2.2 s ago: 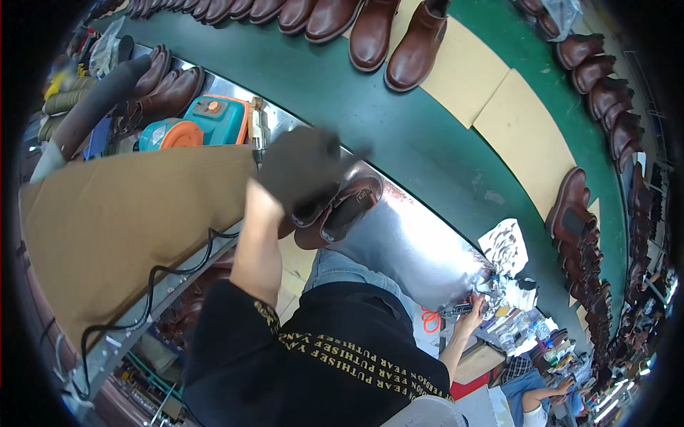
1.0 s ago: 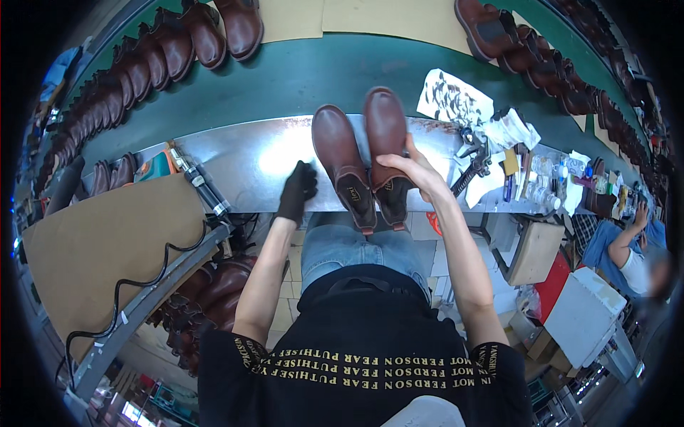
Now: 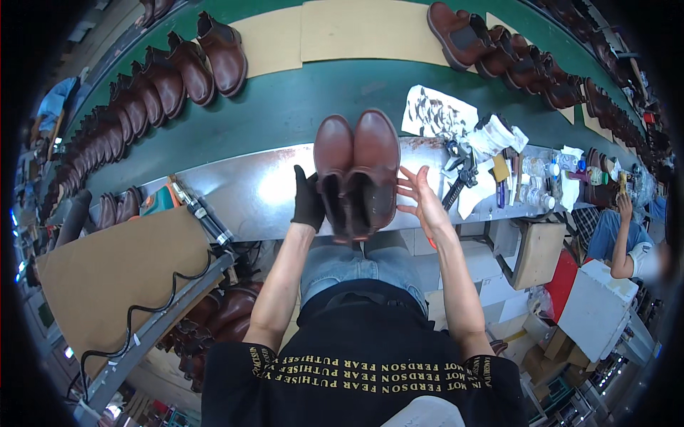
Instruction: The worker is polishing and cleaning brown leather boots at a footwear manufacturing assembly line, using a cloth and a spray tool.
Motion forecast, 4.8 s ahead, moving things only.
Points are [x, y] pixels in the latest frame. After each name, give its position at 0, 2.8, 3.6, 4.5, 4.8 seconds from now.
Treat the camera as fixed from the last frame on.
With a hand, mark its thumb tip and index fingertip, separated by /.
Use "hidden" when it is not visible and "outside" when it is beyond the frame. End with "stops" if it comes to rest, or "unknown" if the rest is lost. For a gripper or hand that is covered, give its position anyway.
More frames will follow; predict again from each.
brown leather ankle boot: [336, 171] [347, 189] [341, 201] [311, 216] [309, 213]
brown leather ankle boot: [374, 169] [391, 184] [376, 178] stops
spray gun with white-wrapped cup: [476, 153] [466, 152] [445, 149] stops
left hand: [299, 164]/[337, 168] [345, 155]/[355, 147] [310, 157]/[332, 147] [304, 217]/[302, 178] [294, 225]/[301, 180]
right hand: [428, 167]/[399, 171] [436, 215]/[443, 217] [423, 186]/[426, 188] [485, 184]/[491, 182] [495, 196]/[495, 186]

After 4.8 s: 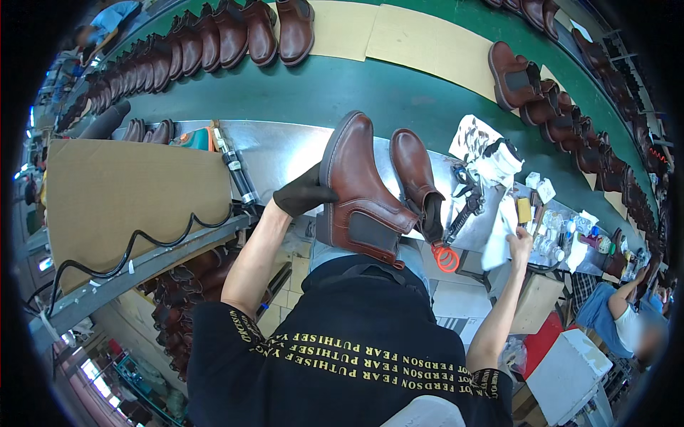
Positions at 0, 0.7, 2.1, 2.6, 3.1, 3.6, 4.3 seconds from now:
brown leather ankle boot: [358, 194] [415, 163] [462, 248] [460, 250] [459, 255] [460, 260] [458, 262]
white wiping cloth: [500, 235] [527, 284] [504, 299] [501, 296] [497, 297] [493, 299] [488, 307]
left hand: [342, 200]/[356, 163] [391, 110]/[403, 111] [463, 232]/[476, 215] [461, 237]/[476, 224] [462, 243]/[477, 225] [482, 243]/[467, 225] [477, 247]/[464, 226]
right hand: [513, 239]/[516, 230] [545, 266]/[550, 262] [481, 273]/[484, 270] [476, 275]/[480, 272] [471, 281]/[476, 275] [471, 283]/[476, 277] [475, 287]/[480, 277]

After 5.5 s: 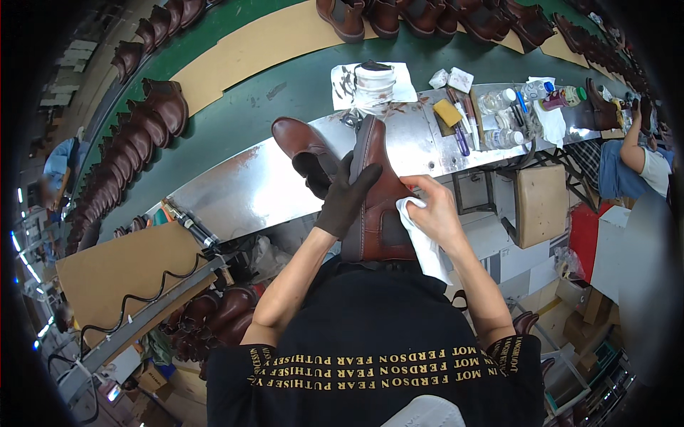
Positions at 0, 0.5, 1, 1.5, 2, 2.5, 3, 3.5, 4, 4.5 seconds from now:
brown leather ankle boot: [378, 197] [351, 182] [235, 159] [231, 146] [223, 140] [222, 142] [232, 170] [246, 174] [273, 179] [279, 171]
brown leather ankle boot: [306, 154] [306, 154] [306, 154] [306, 154] [306, 154] [306, 154] [306, 154] [306, 154] [306, 154] [277, 152]
spray gun with white-wrapped cup: [371, 98] [371, 98] [380, 106] [273, 129] [224, 134] [249, 111] [346, 110] stops
white wiping cloth: [424, 240] [467, 210] [436, 140] [436, 140] [436, 140] [436, 140] [436, 140] [436, 140] hidden hidden
stained white rag: [348, 85] [348, 85] [348, 85] [348, 85] [348, 85] [348, 85] [348, 85] [370, 82] [446, 119] [446, 119]
left hand: [374, 170]/[358, 157] [319, 155]/[325, 144] [193, 153]/[209, 144] [193, 136]/[207, 129] [189, 131]/[205, 123] [187, 142]/[201, 130] [207, 170]/[225, 151] [231, 181]/[248, 168] [251, 167]/[264, 167] [263, 194]/[269, 187]
right hand: [407, 204]/[404, 181] [459, 169]/[455, 151] [366, 150]/[376, 144] [294, 199]/[291, 178] [262, 201]/[260, 173] [281, 180]/[285, 156] [367, 159]/[369, 148] [412, 91]/[414, 85] [357, 172]/[367, 147] [301, 175]/[314, 184]

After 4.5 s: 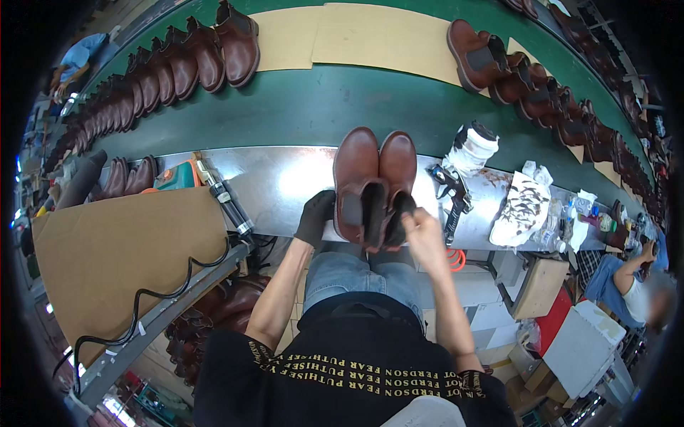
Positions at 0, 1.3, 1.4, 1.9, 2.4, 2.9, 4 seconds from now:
brown leather ankle boot: [358, 184] [379, 153] [384, 152] [361, 163] [346, 174] [340, 219] [362, 172]
brown leather ankle boot: [398, 181] [425, 166] [431, 167] [414, 179] [385, 201] [365, 164] [410, 168]
spray gun with white-wrapped cup: [462, 169] [511, 217] [535, 207] [506, 179] [498, 187] stops
left hand: [331, 200]/[339, 194] [432, 205]/[395, 142] [433, 206]/[396, 145] [410, 221]/[377, 159] [336, 209]/[337, 179] [389, 182]/[374, 148] [373, 151]/[380, 141]
right hand: [405, 213]/[410, 226] [467, 273]/[488, 241] [478, 264]/[500, 235] [470, 211]/[473, 204] [436, 228]/[444, 207] [374, 198]/[385, 193] [466, 219]/[467, 210]

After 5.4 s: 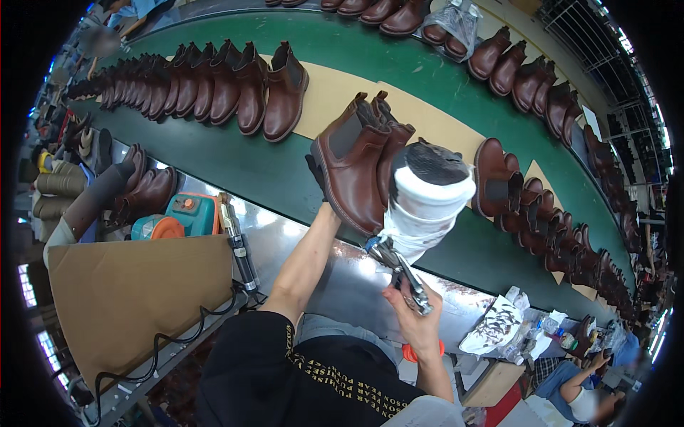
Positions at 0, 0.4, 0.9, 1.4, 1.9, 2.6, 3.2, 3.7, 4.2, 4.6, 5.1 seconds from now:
brown leather ankle boot: [351, 165] [329, 154] [338, 104] [321, 109] stops
brown leather ankle boot: [392, 139] [371, 145] [364, 115] [353, 116] stops
spray gun with white-wrapped cup: [415, 230] [421, 231] [473, 276] [489, 312] [482, 307] stops
brown leather ankle boot: [493, 179] [493, 179] [493, 179] [493, 179] [477, 174] [376, 297] [406, 317] [373, 284] [367, 287] [367, 290] [381, 281]
brown leather ankle boot: [514, 197] [514, 197] [514, 197] [514, 197] [491, 187] [391, 303] [430, 300] [407, 300] [413, 306] [408, 311] [406, 291]
left hand: [351, 142]/[355, 143] [318, 138]/[316, 136] [298, 70]/[295, 67] [487, 171]/[494, 152] [503, 204]/[500, 198] [349, 293]/[347, 278] [369, 277]/[382, 284] [384, 276]/[358, 246] [382, 273]/[373, 238] [376, 246]/[385, 246] [388, 252]/[400, 250]
right hand: [386, 291]/[394, 275] [392, 292]/[399, 289] [441, 308]/[449, 309] [456, 325]/[458, 326] [464, 348]/[484, 348] [425, 309]/[413, 301] [440, 320]/[429, 307] [426, 303]/[422, 299] [416, 290]/[430, 278] [412, 299]/[451, 289] [459, 318]/[459, 316]

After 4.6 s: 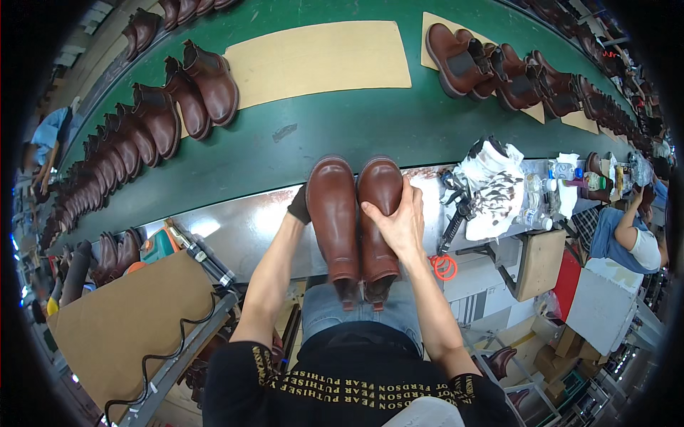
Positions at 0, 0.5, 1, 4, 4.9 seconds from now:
spray gun with white-wrapped cup: [467, 184] [473, 187] [390, 182] [425, 174] [458, 174]
brown leather ankle boot: [335, 224] [343, 209] [353, 210] [353, 206] [351, 216]
brown leather ankle boot: [379, 224] [385, 210] [396, 264] [392, 186] [397, 216]
left hand: [326, 179]/[338, 175] [341, 179]/[354, 172] [353, 176]/[360, 164] [353, 167]/[368, 162] [357, 182]/[364, 179]
right hand: [376, 209]/[416, 179] [455, 212]/[457, 210] [385, 256]/[391, 227] [385, 249]/[404, 220] [424, 238]/[431, 241]

